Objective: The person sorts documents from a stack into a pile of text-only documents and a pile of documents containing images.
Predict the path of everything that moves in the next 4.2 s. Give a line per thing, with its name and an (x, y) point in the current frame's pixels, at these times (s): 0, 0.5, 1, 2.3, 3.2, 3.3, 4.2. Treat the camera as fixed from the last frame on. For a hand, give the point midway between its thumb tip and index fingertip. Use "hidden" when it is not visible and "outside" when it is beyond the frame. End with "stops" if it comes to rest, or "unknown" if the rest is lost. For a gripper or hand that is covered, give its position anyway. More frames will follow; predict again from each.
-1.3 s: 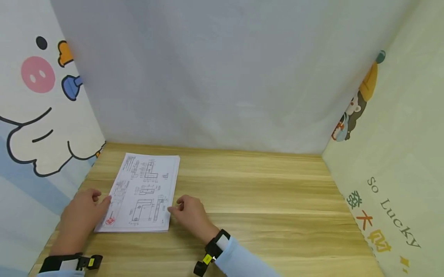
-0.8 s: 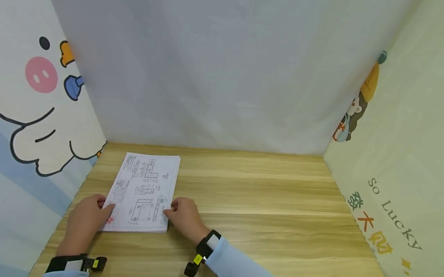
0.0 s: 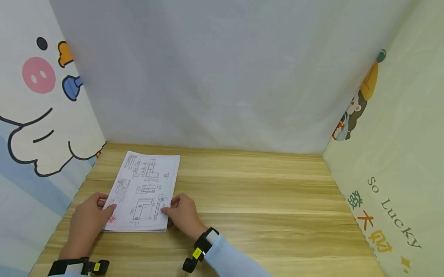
technical drawing with red stamp: (144, 189) (145, 189) (145, 188) (183, 185) (235, 188) (239, 187) (270, 191)
left hand: (115, 199) (115, 198) (113, 194) (156, 190) (206, 192) (210, 191) (241, 193)
right hand: (166, 203) (171, 201) (172, 196) (211, 189) (257, 193) (261, 192) (292, 193)

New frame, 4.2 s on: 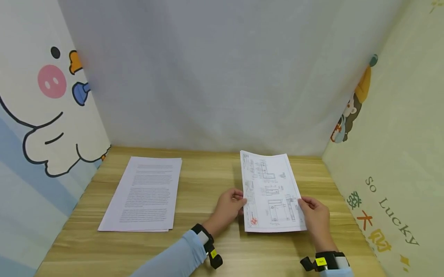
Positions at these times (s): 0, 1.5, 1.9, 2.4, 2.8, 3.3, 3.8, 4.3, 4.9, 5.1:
left hand: (242, 194) (242, 197) (240, 194) (224, 187) (181, 185) (123, 189) (115, 197) (117, 198) (112, 194) (109, 193)
right hand: (292, 194) (288, 199) (288, 195) (264, 190) (243, 190) (200, 199) (174, 205) stops

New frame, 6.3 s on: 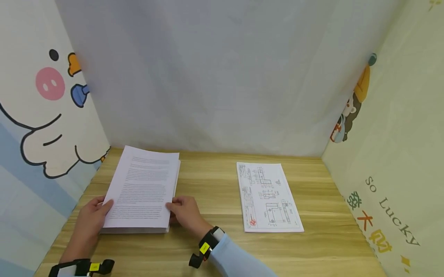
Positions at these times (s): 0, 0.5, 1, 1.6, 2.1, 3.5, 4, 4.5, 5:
text-only document: (144, 187) (149, 187) (166, 183) (193, 185) (206, 187) (207, 194) stops
left hand: (112, 194) (120, 192) (138, 191) (167, 191) (180, 192) (182, 200) (181, 200) (171, 193) (137, 189)
right hand: (167, 200) (174, 197) (192, 194) (217, 195) (230, 196) (229, 208) (230, 209) (228, 199) (202, 201)

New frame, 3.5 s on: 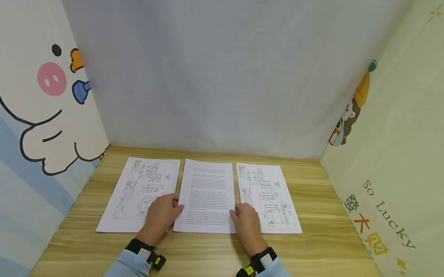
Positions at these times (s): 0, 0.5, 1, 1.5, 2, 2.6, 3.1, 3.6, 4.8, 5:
left hand: (181, 200) (180, 200) (170, 192) (136, 188) (116, 190) (115, 195) (116, 196) (115, 194) (114, 191) (114, 189)
right hand: (228, 208) (229, 209) (228, 200) (202, 201) (179, 202) (169, 206) stops

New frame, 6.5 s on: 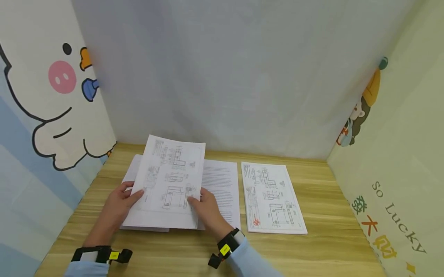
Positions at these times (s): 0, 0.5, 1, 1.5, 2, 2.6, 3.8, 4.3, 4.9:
technical drawing without stamp: (169, 182) (190, 183) (209, 187) (224, 186) (240, 187) (263, 190) (270, 196) stops
left hand: (145, 183) (168, 185) (185, 188) (200, 187) (216, 189) (236, 191) (246, 197) stops
right hand: (188, 189) (209, 186) (228, 186) (243, 186) (260, 187) (283, 188) (289, 193) (290, 196) (291, 198)

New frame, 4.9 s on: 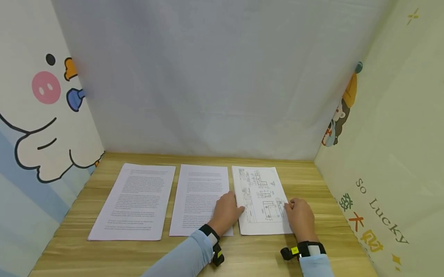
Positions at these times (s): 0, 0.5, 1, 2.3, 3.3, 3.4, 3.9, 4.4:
text-only document: (139, 199) (139, 199) (139, 199) (139, 199) (132, 195) (132, 193) (134, 191) (138, 191)
left hand: (236, 199) (215, 195) (158, 194) (105, 204) (104, 198) (104, 199) (106, 197) (110, 195)
right hand: (282, 199) (266, 193) (222, 200) (165, 207) (160, 210) (159, 209) (157, 205) (165, 204)

